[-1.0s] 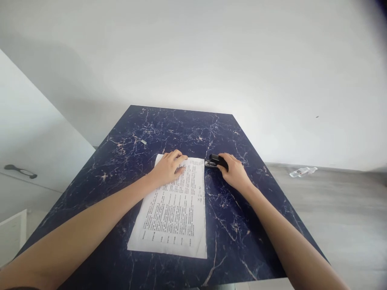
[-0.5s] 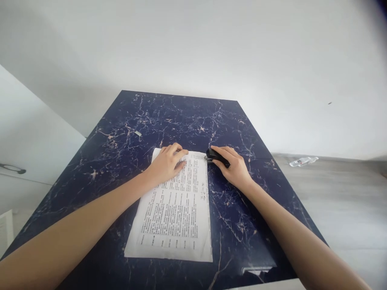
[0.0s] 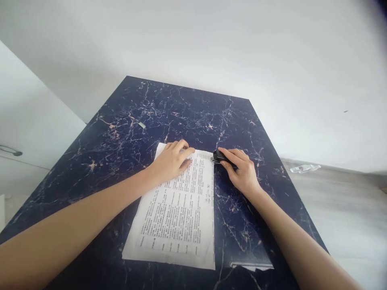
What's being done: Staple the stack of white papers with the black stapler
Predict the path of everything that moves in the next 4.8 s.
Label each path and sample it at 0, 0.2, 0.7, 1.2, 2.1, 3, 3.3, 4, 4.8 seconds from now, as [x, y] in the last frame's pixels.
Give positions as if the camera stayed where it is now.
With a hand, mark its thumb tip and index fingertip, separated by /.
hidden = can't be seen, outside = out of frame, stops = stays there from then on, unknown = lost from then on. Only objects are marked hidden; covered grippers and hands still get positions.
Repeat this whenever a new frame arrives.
black stapler: [224, 159] [223, 159] [221, 158] [220, 159] [222, 158] [232, 154] [232, 156] [233, 151] [202, 163]
stack of white printed papers: [177, 205] [177, 205] [177, 205] [177, 205] [177, 205] [179, 205] [179, 204] [201, 199] [196, 203]
left hand: [190, 160]/[194, 153] [190, 160]/[195, 153] [189, 159]/[195, 153] [189, 159]/[195, 153] [190, 160]/[195, 154] [187, 162]/[195, 163] [198, 188]/[203, 192] [194, 162]/[199, 165] [171, 134]/[181, 141]
right hand: [224, 160]/[218, 149] [224, 160]/[217, 149] [223, 160]/[215, 149] [222, 161]/[214, 151] [224, 160]/[215, 149] [233, 155]/[232, 143] [235, 163]/[237, 152] [232, 159]/[235, 153] [205, 169]/[207, 160]

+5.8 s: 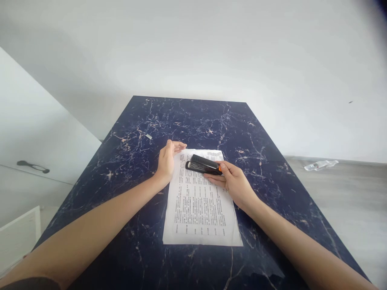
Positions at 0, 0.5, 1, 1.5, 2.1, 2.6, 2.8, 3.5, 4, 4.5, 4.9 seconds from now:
black stapler: [204, 166] [203, 166] [204, 167] [205, 167] [201, 166] [206, 161] [196, 170] [193, 173] stops
strip of staples: hidden hidden hidden hidden hidden hidden [182, 201] [184, 228] [197, 228] [252, 145] [248, 149]
left hand: [169, 139]/[184, 146] [170, 139]/[184, 146] [172, 140]/[185, 147] [168, 140]/[183, 140] [175, 144]/[183, 147] [181, 156]/[171, 170] [180, 192]/[173, 202] [180, 230]/[193, 219] [179, 234]/[195, 218] [153, 151]/[155, 163] [142, 137]/[143, 137]
right hand: [220, 163]/[211, 163] [219, 163]/[212, 163] [210, 175]/[209, 166] [221, 179]/[215, 172] [218, 177]/[210, 173] [212, 171]/[216, 168] [205, 178]/[209, 174] [214, 219]/[209, 198] [199, 243]/[197, 243] [254, 148]/[249, 147] [252, 150]/[245, 149]

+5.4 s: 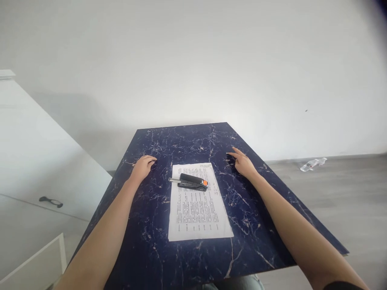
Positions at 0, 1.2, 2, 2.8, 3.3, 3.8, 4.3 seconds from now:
strip of staples: hidden [170, 173] [176, 181] stops
left hand: [154, 161]/[158, 161] [170, 175]/[169, 173] [178, 182]/[175, 180] stops
right hand: [236, 161]/[227, 153] [237, 161]/[229, 156] [228, 163]/[222, 162] stops

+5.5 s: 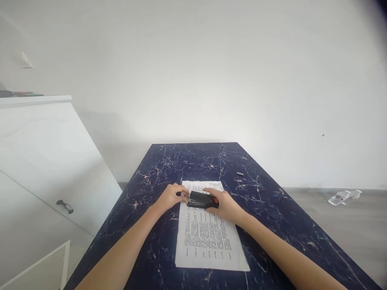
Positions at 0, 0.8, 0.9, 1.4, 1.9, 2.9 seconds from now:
black stapler: [203, 200] [208, 200] [217, 203] [254, 205] [258, 206] [258, 206]
stack of white printed papers: [207, 225] [213, 223] [225, 227] [268, 230] stops
strip of staples: [185, 193] [184, 180] [183, 181] hidden hidden hidden
left hand: [190, 201]/[189, 197] [188, 190]/[184, 191] [187, 187]/[182, 193] [190, 190]/[181, 197] [190, 192]/[176, 196] [191, 194]/[178, 196]
right hand: [208, 210]/[203, 191] [214, 211]/[206, 194] [224, 211]/[216, 199] [263, 216]/[255, 202] [184, 213]/[187, 215] [180, 219]/[186, 222]

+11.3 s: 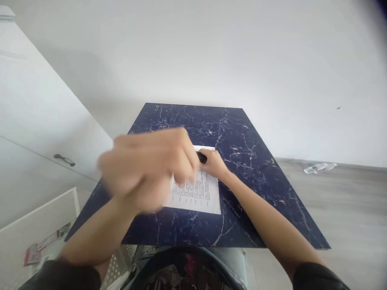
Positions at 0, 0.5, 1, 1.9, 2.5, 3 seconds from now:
black stapler: [201, 158] [232, 150] [227, 150] stops
stack of white printed papers: [197, 184] [192, 178] [191, 176] [194, 170] [194, 170] [197, 173]
right hand: [198, 161]/[199, 157] [232, 151]/[232, 147] [227, 151]/[227, 145] [224, 149]/[223, 145] stops

